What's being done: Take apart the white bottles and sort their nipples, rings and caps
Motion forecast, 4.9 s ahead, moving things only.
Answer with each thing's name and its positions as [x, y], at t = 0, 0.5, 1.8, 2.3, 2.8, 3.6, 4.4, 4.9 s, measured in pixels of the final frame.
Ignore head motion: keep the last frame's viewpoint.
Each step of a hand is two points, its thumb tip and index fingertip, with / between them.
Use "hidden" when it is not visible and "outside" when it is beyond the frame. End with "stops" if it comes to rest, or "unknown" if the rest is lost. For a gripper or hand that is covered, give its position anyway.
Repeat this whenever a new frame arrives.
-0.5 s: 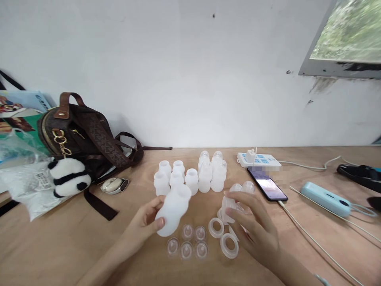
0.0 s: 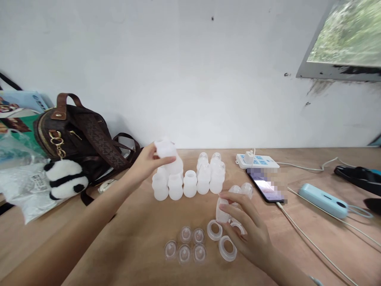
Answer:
white bottle body: [167, 156] [190, 162] [190, 168] stops
translucent screw ring: [222, 211] [224, 207] [213, 217] [212, 224] [230, 208] [233, 192] [235, 217] [235, 217]
clear silicone nipple: [232, 211] [233, 208] [222, 219] [220, 226] [204, 225] [174, 231] [175, 234] [174, 235]
left hand: [178, 157]/[175, 149] [192, 166]/[193, 154] [215, 212]/[216, 224] [220, 221]/[219, 227] [205, 214]/[195, 223] [173, 224]/[174, 222] [174, 225]/[178, 226] [175, 221]/[178, 226]
right hand: [229, 215]/[219, 209] [229, 214]/[220, 207] [217, 225]/[216, 217] [215, 235]/[217, 225] [227, 215]/[226, 194] [233, 195]/[227, 181] [241, 222]/[233, 220] [217, 175]/[213, 170]

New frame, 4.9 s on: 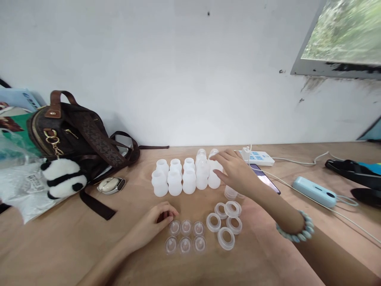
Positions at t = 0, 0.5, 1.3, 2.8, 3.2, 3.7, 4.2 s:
white bottle body: [202, 179] [207, 182] [175, 240] [167, 201] [184, 229] [184, 237] [179, 231]
clear dome cap: [203, 164] [223, 166] [211, 232] [245, 202] stops
translucent screw ring: hidden [217, 171] [199, 234] [181, 184] [209, 224] [211, 235] [204, 221]
clear silicone nipple: hidden [223, 166] [210, 232] [186, 175] [218, 221] [220, 237] [214, 217]
left hand: [176, 215]/[179, 220] [176, 211]/[178, 200] [172, 239]/[186, 239] [170, 206]/[171, 196] [183, 234]/[188, 215] [183, 247]/[184, 222] [181, 241]/[185, 215]
right hand: [215, 170]/[211, 165] [219, 170]/[217, 163] [218, 252]/[206, 222] [241, 195]/[243, 191] [201, 222]/[203, 217] [204, 246]/[198, 226] [205, 235]/[201, 214]

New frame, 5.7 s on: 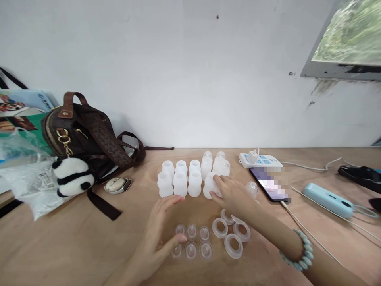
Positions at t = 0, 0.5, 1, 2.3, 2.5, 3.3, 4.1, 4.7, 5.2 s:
translucent screw ring: [218, 191] [215, 192] [214, 231] [237, 201] [236, 199] [227, 222] stops
clear silicone nipple: hidden [222, 188] [223, 232] [209, 227] [192, 206] [173, 221] [158, 248] [162, 250] [162, 250]
white bottle body: [207, 167] [207, 167] [207, 167] [207, 167] [207, 167] [207, 167] [207, 167] [208, 164] [193, 238]
clear dome cap: [208, 156] [208, 156] [208, 156] [208, 156] [208, 156] [208, 156] [208, 156] [211, 150] [232, 215]
translucent screw ring: hidden hidden hidden hidden hidden hidden hidden [210, 156] [219, 219]
left hand: [183, 230]/[181, 199] [182, 223]/[186, 205] [213, 225]/[220, 231] [206, 222]/[196, 236] [190, 204]/[185, 215] [173, 216]/[169, 224] [161, 233]/[157, 240] [166, 219]/[167, 224] [194, 250]/[182, 210]
right hand: [214, 191]/[216, 190] [212, 198]/[214, 188] [218, 247]/[214, 228] [240, 200]/[227, 196] [235, 205]/[228, 190] [230, 226]/[220, 220] [229, 192]/[221, 187] [208, 152]/[209, 148] [228, 214]/[224, 216]

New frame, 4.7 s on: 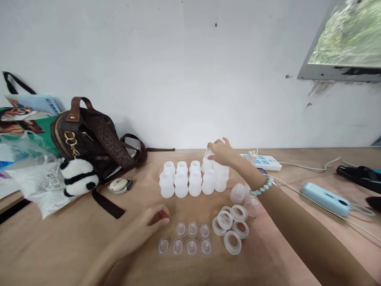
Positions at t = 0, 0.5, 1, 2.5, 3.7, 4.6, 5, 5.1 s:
white bottle body: [208, 182] [208, 182] [208, 182] [208, 182] [208, 182] [208, 182] [207, 170] [208, 169]
white bottle body: [208, 164] [189, 228] [141, 221] [204, 239] [188, 218] [216, 195] [208, 185] [208, 185]
clear dome cap: [211, 151] [229, 211] [294, 171] [253, 201] stops
translucent screw ring: [210, 156] [217, 215] [173, 202] [228, 229] [235, 214] [228, 202] [216, 188] [215, 187]
clear silicone nipple: hidden [228, 211] [183, 195] [237, 226] [245, 215] hidden hidden hidden
left hand: [168, 216]/[169, 221] [194, 244]/[183, 207] [145, 223]/[148, 219] [200, 257]/[195, 228] [189, 224]/[184, 220] [184, 218]/[178, 195] stops
right hand: [208, 153]/[208, 149] [226, 209]/[223, 212] [286, 173]/[285, 177] [222, 212]/[230, 228] [230, 223]/[228, 206] [224, 205]/[225, 200] [210, 190]/[213, 185] [210, 189]/[211, 182]

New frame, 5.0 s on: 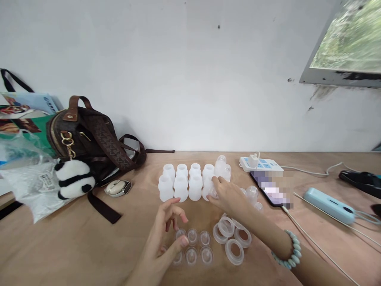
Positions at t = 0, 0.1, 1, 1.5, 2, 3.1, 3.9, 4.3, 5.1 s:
translucent screw ring: [217, 193] [216, 192] [213, 215] [208, 209] [210, 233] [204, 259] [257, 196] [243, 239] [240, 241]
clear silicone nipple: hidden hidden [222, 216] [215, 206] [219, 234] [213, 257] [167, 214] [167, 219] [165, 235]
left hand: [182, 229]/[179, 202] [182, 229]/[179, 202] [197, 237]/[201, 233] [194, 231]/[197, 230] [200, 235]/[202, 243] [202, 251]/[192, 270] [164, 211]/[157, 229] [168, 215]/[160, 229] [166, 222]/[158, 238]
right hand: [211, 195]/[213, 189] [211, 194]/[212, 186] [209, 225]/[217, 215] [206, 214]/[211, 207] [213, 250]/[213, 232] [208, 285]/[201, 246] [257, 201]/[254, 186] [247, 247]/[243, 239] [238, 240]/[231, 231]

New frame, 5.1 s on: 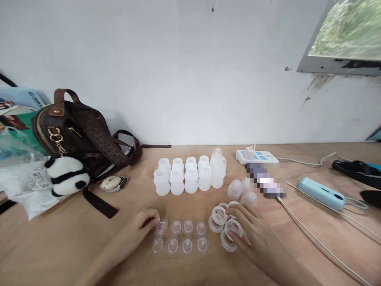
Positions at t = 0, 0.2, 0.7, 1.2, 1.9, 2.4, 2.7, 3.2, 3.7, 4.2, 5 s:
white bottle body: [218, 177] [218, 177] [218, 177] [224, 176] [198, 209] [167, 249] [202, 231] [195, 220] [197, 221] [180, 208] [234, 162]
clear dome cap: [221, 162] [221, 162] [221, 162] [232, 161] [258, 200] [251, 199] [253, 196] stops
translucent screw ring: hidden hidden hidden [229, 166] [207, 193] [183, 222] [221, 223] [214, 213] [215, 215] [229, 202] [248, 171]
clear silicone nipple: hidden hidden hidden [232, 160] [212, 184] [190, 209] [232, 218] [224, 212] [226, 215] [240, 203] [257, 174]
left hand: [162, 215]/[154, 230] [161, 215]/[153, 231] [162, 215]/[159, 225] [158, 208]/[159, 213] unknown
right hand: [232, 229]/[225, 221] [225, 230]/[221, 223] [227, 203]/[228, 206] [227, 164]/[229, 159] [264, 184]/[267, 197] [252, 193]/[260, 183] [234, 208]/[229, 205] [215, 224]/[211, 206] [215, 225]/[211, 200] [230, 212]/[226, 197] [241, 176]/[243, 170]

